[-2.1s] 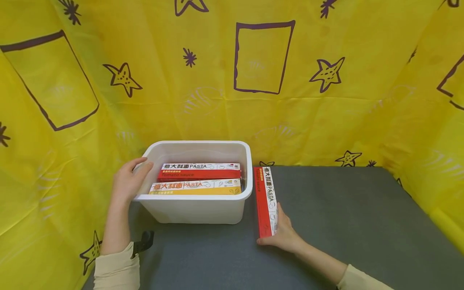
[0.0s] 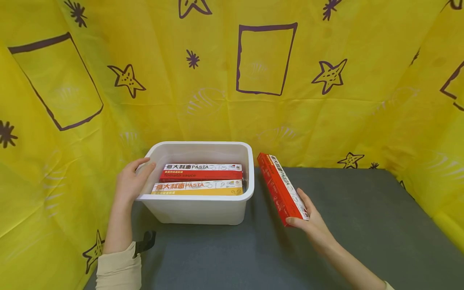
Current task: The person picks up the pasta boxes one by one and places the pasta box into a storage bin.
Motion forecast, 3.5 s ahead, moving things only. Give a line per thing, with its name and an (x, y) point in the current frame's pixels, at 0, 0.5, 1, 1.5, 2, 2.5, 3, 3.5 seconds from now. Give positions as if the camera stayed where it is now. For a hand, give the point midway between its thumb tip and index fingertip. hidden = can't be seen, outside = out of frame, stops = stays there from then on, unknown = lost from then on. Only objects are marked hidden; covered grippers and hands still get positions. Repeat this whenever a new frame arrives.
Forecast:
red and white pasta box: (282, 188) (288, 177) (282, 164) (260, 163) (242, 168) (229, 179) (221, 180) (216, 177)
right hand: (291, 203) (298, 193) (294, 182) (277, 178) (264, 175) (251, 179) (248, 171) (241, 166)

